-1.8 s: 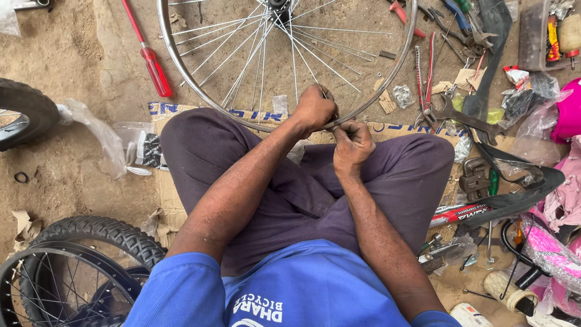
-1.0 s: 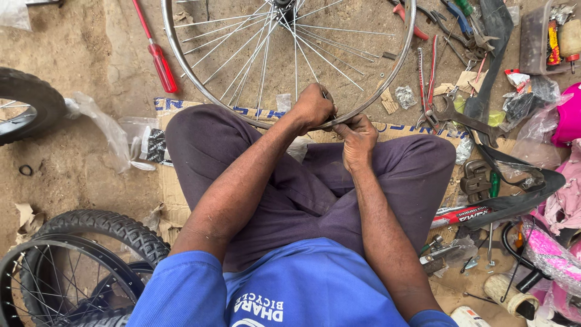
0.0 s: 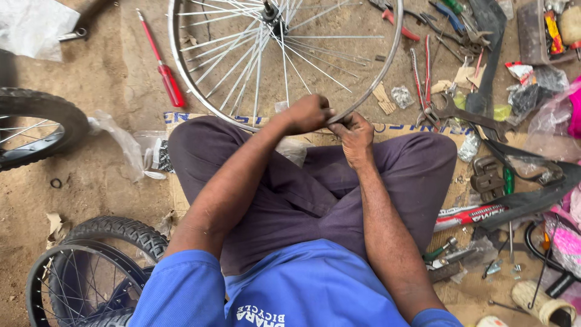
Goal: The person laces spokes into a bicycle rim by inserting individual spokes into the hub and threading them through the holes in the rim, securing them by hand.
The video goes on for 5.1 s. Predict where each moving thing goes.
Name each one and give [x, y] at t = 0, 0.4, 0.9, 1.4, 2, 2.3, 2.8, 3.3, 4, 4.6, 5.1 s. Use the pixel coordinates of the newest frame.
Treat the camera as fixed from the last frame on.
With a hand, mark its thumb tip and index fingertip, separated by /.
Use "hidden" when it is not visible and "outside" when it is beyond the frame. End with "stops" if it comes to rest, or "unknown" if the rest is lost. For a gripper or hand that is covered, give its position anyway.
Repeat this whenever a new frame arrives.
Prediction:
silver bicycle wheel rim with hub and spokes: [281, 29] [279, 35] [281, 33] [281, 30] [284, 27] [275, 33] [263, 36] [264, 39] [283, 42] [280, 28] [327, 39]
left hand: [335, 110]/[323, 116] [330, 113]/[326, 115] [332, 111]/[321, 115] [320, 93]/[323, 99] [326, 115]/[321, 120] [312, 126]/[306, 129] [292, 82]/[288, 75] [287, 60]/[292, 65] [305, 65]/[297, 78] [301, 123]/[296, 127] [343, 102]/[340, 112]
right hand: [331, 125]/[335, 121] [332, 124]/[336, 120] [331, 126]/[335, 122] [330, 126]/[334, 123] [329, 128]/[332, 126] [338, 127]/[339, 126] [319, 63]/[323, 49] [304, 67]/[307, 69] [320, 95]/[329, 92] [457, 185]/[462, 181] [426, 186]/[429, 177]

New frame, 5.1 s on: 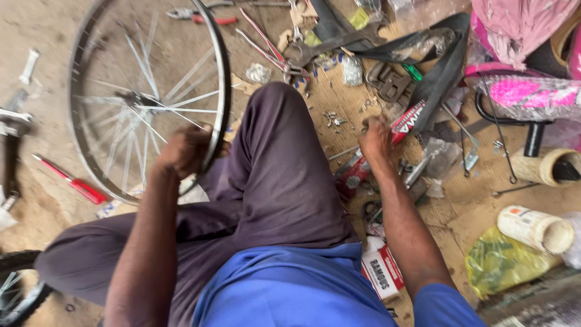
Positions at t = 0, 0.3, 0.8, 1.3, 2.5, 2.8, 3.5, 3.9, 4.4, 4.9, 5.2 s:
left hand: [207, 130]/[216, 137] [230, 140]/[235, 142] [242, 140]/[240, 141] [231, 140]/[230, 143] [221, 135]/[222, 138] [226, 134]/[226, 138] [225, 136]/[223, 140] [225, 138]/[223, 142] [231, 138]/[229, 139] [235, 147]/[236, 150] [237, 148]/[239, 150]
right hand: [367, 132]/[365, 123] [352, 118]/[348, 108] [338, 141]/[329, 122] [350, 123]/[349, 118] [244, 150]/[238, 147] [244, 150]/[243, 144] [242, 153]/[248, 146] [238, 155]/[243, 149] [239, 155]/[242, 148] [243, 159]/[242, 151] [242, 160]/[244, 152]

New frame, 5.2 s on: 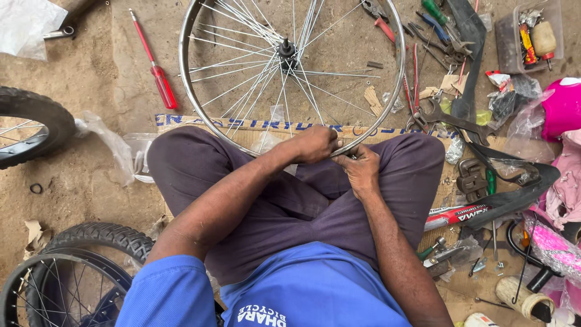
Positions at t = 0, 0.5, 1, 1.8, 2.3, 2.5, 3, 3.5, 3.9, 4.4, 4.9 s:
silver bicycle wheel rim with hub and spokes: [290, 56] [288, 56] [286, 58] [288, 56] [289, 58] [290, 56] [293, 56] [299, 57] [290, 65] [288, 68] [287, 60]
left hand: [338, 145]/[331, 145] [339, 144]/[332, 145] [335, 143]/[328, 144] [336, 136]/[322, 141] [331, 142]/[320, 145] [331, 143]/[320, 146] [323, 132]/[317, 138] [336, 131]/[331, 133] [339, 140]/[334, 144] [338, 143]/[331, 145] [331, 146]/[324, 144]
right hand: [334, 157]/[339, 151] [335, 156]/[339, 152] [332, 156]/[337, 153] [355, 153]/[356, 146] [376, 142]/[375, 135] [377, 139]/[375, 134] [372, 137]/[372, 131] [345, 157]/[347, 149] [339, 158]/[345, 155] [337, 160]/[345, 157] [331, 157]/[336, 153]

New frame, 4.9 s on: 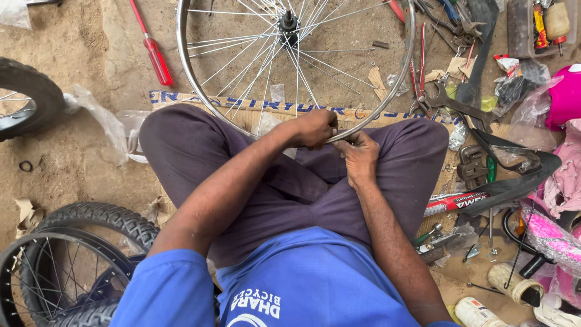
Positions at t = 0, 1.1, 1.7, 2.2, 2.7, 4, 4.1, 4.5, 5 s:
silver bicycle wheel rim with hub and spokes: [293, 36] [295, 39] [291, 37] [292, 35] [290, 32] [268, 32] [270, 29] [266, 28] [274, 30]
left hand: [335, 131]/[328, 128] [339, 128]/[329, 130] [336, 111]/[324, 122] [336, 127]/[326, 129] [332, 134]/[326, 132] [284, 74]/[283, 76] [284, 70]/[282, 76] [283, 81]/[276, 77] [285, 83]/[279, 77]
right hand: [334, 143]/[340, 138] [336, 143]/[341, 139] [334, 141]/[339, 137] [336, 141]/[340, 137] [341, 127]/[336, 132] [332, 35]/[334, 44] [324, 60]/[327, 64] [293, 10]/[286, 27] [314, 21]/[296, 27]

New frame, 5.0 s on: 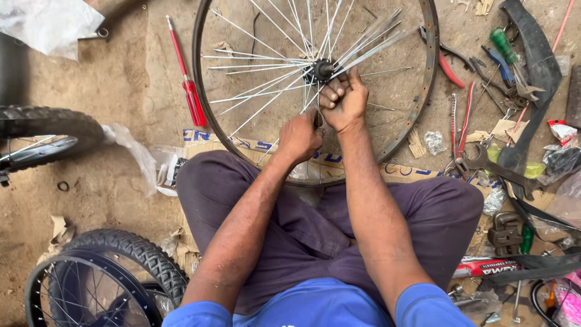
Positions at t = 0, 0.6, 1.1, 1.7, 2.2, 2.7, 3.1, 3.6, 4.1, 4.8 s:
silver bicycle wheel rim with hub and spokes: [316, 73] [317, 73] [317, 70] [308, 65] [323, 62] [338, 49] [332, 80] [319, 49] [327, 59] [318, 68]
left hand: [321, 129]/[315, 120] [321, 132]/[316, 127] [325, 126]/[319, 123] [324, 159]/[327, 149] outside unknown
right hand: [358, 66]/[340, 71] [361, 95]/[356, 102] [357, 70]/[362, 75] [333, 144]/[337, 144] [341, 143]/[342, 142] [338, 150]/[336, 142] [331, 162]/[332, 157] [387, 155]/[387, 145] [419, 163]/[418, 156] [377, 181]/[385, 177]

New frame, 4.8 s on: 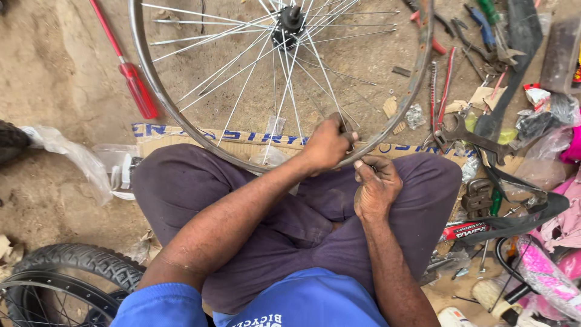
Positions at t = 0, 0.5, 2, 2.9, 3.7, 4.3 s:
silver bicycle wheel rim with hub and spokes: [285, 38] [290, 49] [290, 58] [277, 47] [284, 20] [302, 11]
left hand: [356, 134]/[346, 137] [361, 144]/[351, 144] [359, 145]/[351, 144] [344, 136]/[339, 133] [346, 127]/[342, 126] [340, 120]/[327, 103]
right hand: [358, 164]/[367, 159] [360, 170]/[372, 170] [359, 175]/[370, 177] [350, 161]/[358, 154] [346, 150]/[351, 149] [340, 147]/[350, 140]

